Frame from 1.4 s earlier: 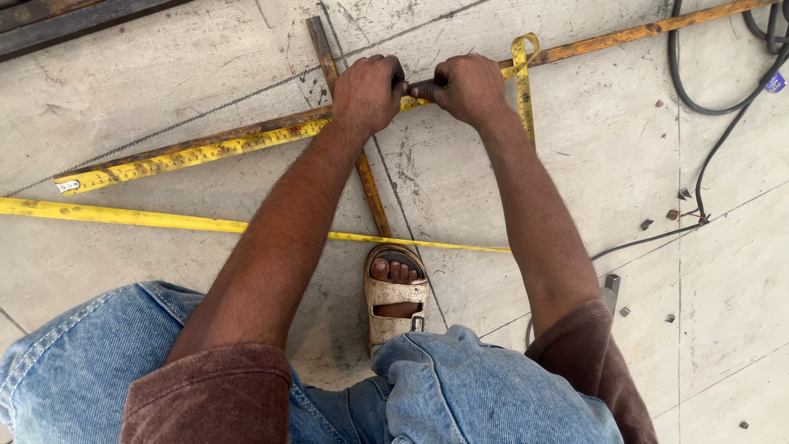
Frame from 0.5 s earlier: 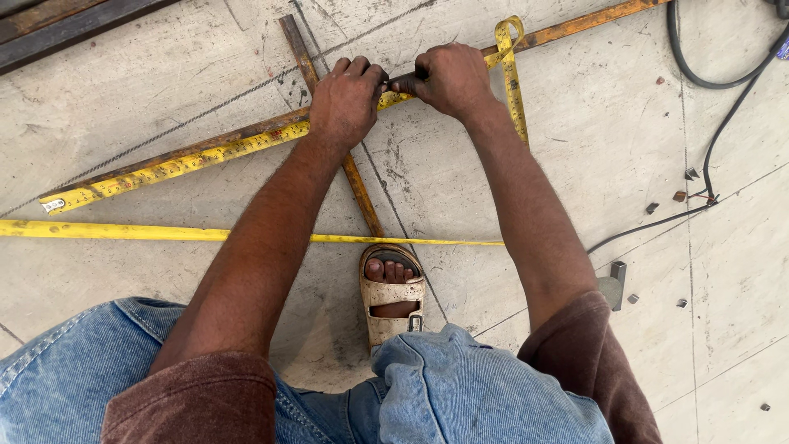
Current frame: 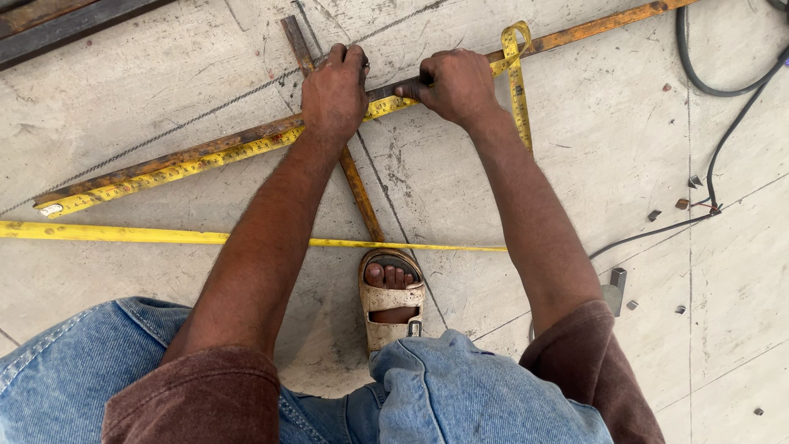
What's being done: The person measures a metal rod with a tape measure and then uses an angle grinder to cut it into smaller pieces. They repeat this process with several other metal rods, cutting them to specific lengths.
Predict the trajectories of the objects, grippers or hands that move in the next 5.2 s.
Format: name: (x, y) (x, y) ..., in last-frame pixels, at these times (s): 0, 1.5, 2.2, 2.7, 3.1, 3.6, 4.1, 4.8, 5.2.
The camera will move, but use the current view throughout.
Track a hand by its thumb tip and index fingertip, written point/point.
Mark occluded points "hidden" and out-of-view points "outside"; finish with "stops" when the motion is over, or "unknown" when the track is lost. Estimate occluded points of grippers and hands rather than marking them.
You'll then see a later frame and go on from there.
yellow tape measure: (388, 106) (321, 118) (225, 140) (127, 168) (84, 241) (10, 370) outside stops
long rusty square metal rod: (413, 84) (428, 68) (388, 77) (420, 88) (420, 88) (420, 88) (420, 88) (431, 122) (454, 116)
yellow angle grinder: hidden hidden hidden (413, 402) (413, 402) (413, 402) outside (527, 322) (500, 296)
left hand: (363, 68)/(359, 56) outside (213, 211)/(184, 159) outside (88, 255)/(72, 227) (233, 219)/(230, 186) (156, 215)/(139, 169) (225, 193)/(205, 175) (248, 200)/(231, 182)
right hand: (400, 94)/(429, 86) (402, 89)/(432, 86) (348, 105)/(384, 98) (416, 178)/(448, 102) (414, 174)/(439, 130) (533, 333)/(552, 336) (565, 367)/(611, 360) (511, 242)/(559, 228) (503, 231)/(550, 221)

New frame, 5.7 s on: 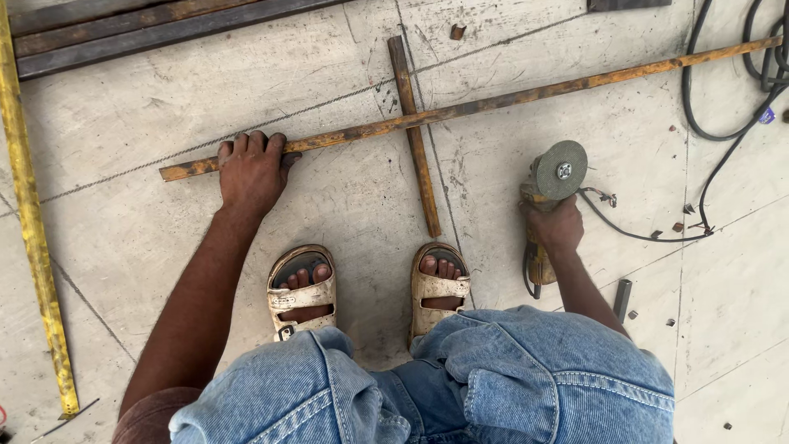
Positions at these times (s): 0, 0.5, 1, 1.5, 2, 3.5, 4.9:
long rusty square metal rod: (475, 106) (468, 107) (462, 102) (449, 77) (428, 61) (371, 63) (427, 111)
left hand: (292, 161)/(281, 140) (280, 160)/(269, 139) (281, 152)/(249, 137) (111, 110)/(51, 81) outside (219, 29)/outside (258, 174)/(226, 160)
right hand: (520, 207)/(561, 200) (518, 216)/(556, 205) (543, 176)/(594, 131) (578, 97)/(594, 89) (514, 245)/(531, 236) (410, 179)/(413, 198) (588, 82)/(595, 61)

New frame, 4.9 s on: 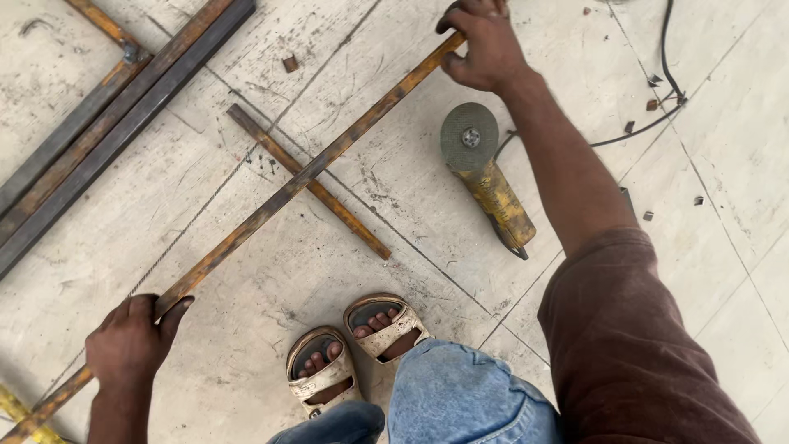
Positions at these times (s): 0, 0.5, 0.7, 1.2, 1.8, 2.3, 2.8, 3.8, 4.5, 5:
long rusty square metal rod: (277, 201) (316, 148) (310, 144) (299, 164) (328, 150) (321, 165) (316, 166) (304, 166) (292, 169) (294, 172)
yellow angle grinder: (488, 183) (482, 153) (486, 145) (444, 103) (449, 164) (443, 186) (439, 185) (444, 181) (448, 180) (441, 175)
left hand: (187, 303)/(152, 309) (221, 258)/(193, 263) (239, 245)/(213, 251) (414, 270)/(373, 194) (253, 239)/(234, 235) (253, 244)/(242, 249) (251, 246)/(239, 248) (239, 248)/(229, 259) stops
right hand: (451, 55)/(446, 29) (454, 179)/(492, 141) (448, 162)/(483, 127) (416, 156)/(375, 116) (426, 207)/(431, 171) (417, 221)/(423, 185) (413, 224)/(419, 190) (409, 220)/(421, 179) (411, 217)/(423, 184) (405, 217)/(418, 174)

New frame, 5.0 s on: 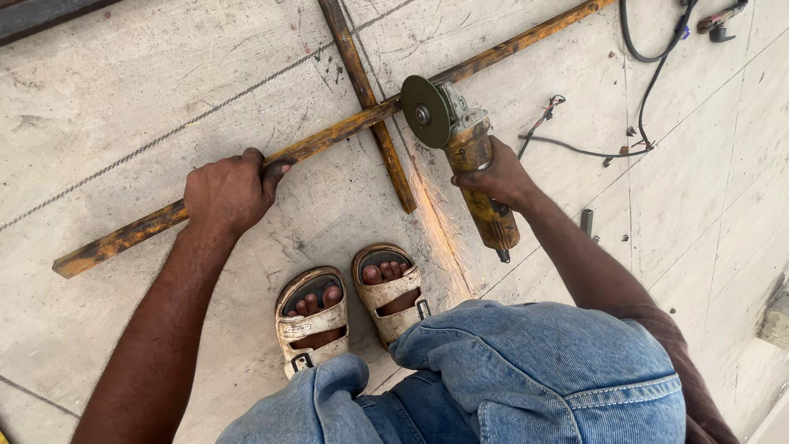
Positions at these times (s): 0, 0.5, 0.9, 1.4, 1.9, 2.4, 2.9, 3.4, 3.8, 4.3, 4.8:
long rusty square metal rod: (394, 105) (410, 111) (404, 107) (401, 112) (397, 111) (402, 115) (404, 113) (402, 121) (401, 119) (400, 115) (404, 103)
left hand: (288, 169)/(253, 179) (293, 172)/(261, 180) (288, 171)/(253, 178) (288, 171)/(254, 178) (282, 188)/(247, 177) (289, 187)/(251, 180) (288, 190)/(249, 182) (291, 189)/(254, 181) (291, 187)/(254, 178) (293, 183)/(255, 173) (282, 174)/(245, 175)
right hand: (455, 185)/(469, 150) (455, 182)/(467, 149) (455, 185)/(468, 152) (453, 191)/(462, 156) (460, 194)/(471, 163) (455, 195)/(464, 167) (455, 193)/(466, 164) (454, 189)/(461, 159) (452, 187)/(461, 158) (451, 192)/(458, 165) (460, 194)/(469, 167)

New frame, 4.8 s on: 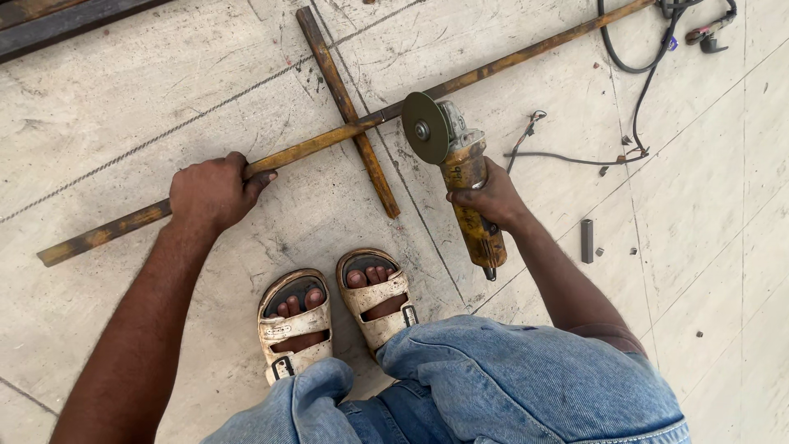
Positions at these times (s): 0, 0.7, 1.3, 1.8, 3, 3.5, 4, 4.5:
long rusty square metal rod: (392, 111) (388, 123) (391, 130) (389, 127) (525, 69) stops
shorter square metal rod piece: hidden hidden hidden hidden (225, 197) (227, 189) (220, 179) (218, 166)
yellow angle grinder: (464, 176) (453, 183) (456, 189) (451, 188) (449, 197) (458, 190) (435, 157) (436, 151)
left hand: (273, 181)/(238, 182) (275, 175)/(244, 182) (280, 186)/(248, 174) (277, 186)/(244, 186) (280, 190)/(251, 180) (273, 179)/(247, 170) (265, 156)/(245, 154) (264, 138)/(236, 139)
right hand: (450, 200)/(459, 174) (439, 203)/(454, 174) (443, 205)/(453, 175) (439, 207)/(452, 181) (437, 216)/(451, 189) (440, 206)/(460, 177) (432, 185)/(464, 139) (434, 179)/(467, 136)

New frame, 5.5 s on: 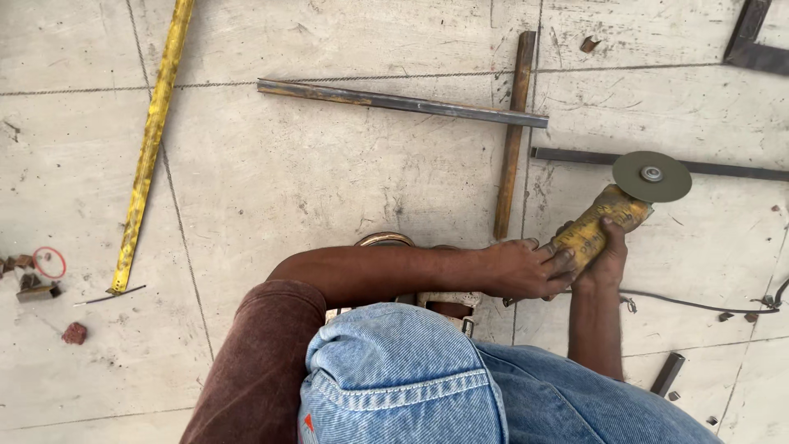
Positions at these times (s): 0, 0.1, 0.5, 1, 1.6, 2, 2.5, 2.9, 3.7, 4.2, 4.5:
long rusty square metal rod: (697, 166) (697, 166) (697, 166) (697, 166) (688, 155) (633, 174) (582, 182) (579, 187) (581, 186) (580, 187) (589, 193)
shorter square metal rod piece: (404, 104) (404, 104) (411, 113) (399, 129) (390, 72) (421, 108) (523, 186) (519, 182) (521, 181) (521, 181) (525, 189)
yellow angle grinder: (604, 222) (612, 240) (637, 289) (622, 292) (648, 300) stops
left hand: (544, 293)/(571, 277) (530, 291)/(566, 267) (398, 140)/(391, 104) (373, 132)/(360, 118) (326, 120)/(314, 110) (382, 129)/(366, 117) (492, 193)/(501, 172) (499, 189)/(499, 174) (503, 191)/(501, 180) (503, 192)/(503, 180) (523, 214)/(519, 169)
right hand: (609, 225)/(598, 217) (613, 236)/(600, 222) (655, 288)/(626, 270) (595, 289)/(596, 304) (611, 165)/(605, 151) (487, 171)/(481, 159) (549, 197)/(555, 180) (558, 193)/(562, 176) (561, 194)/(566, 176) (558, 194)/(562, 177) (641, 252)/(675, 248)

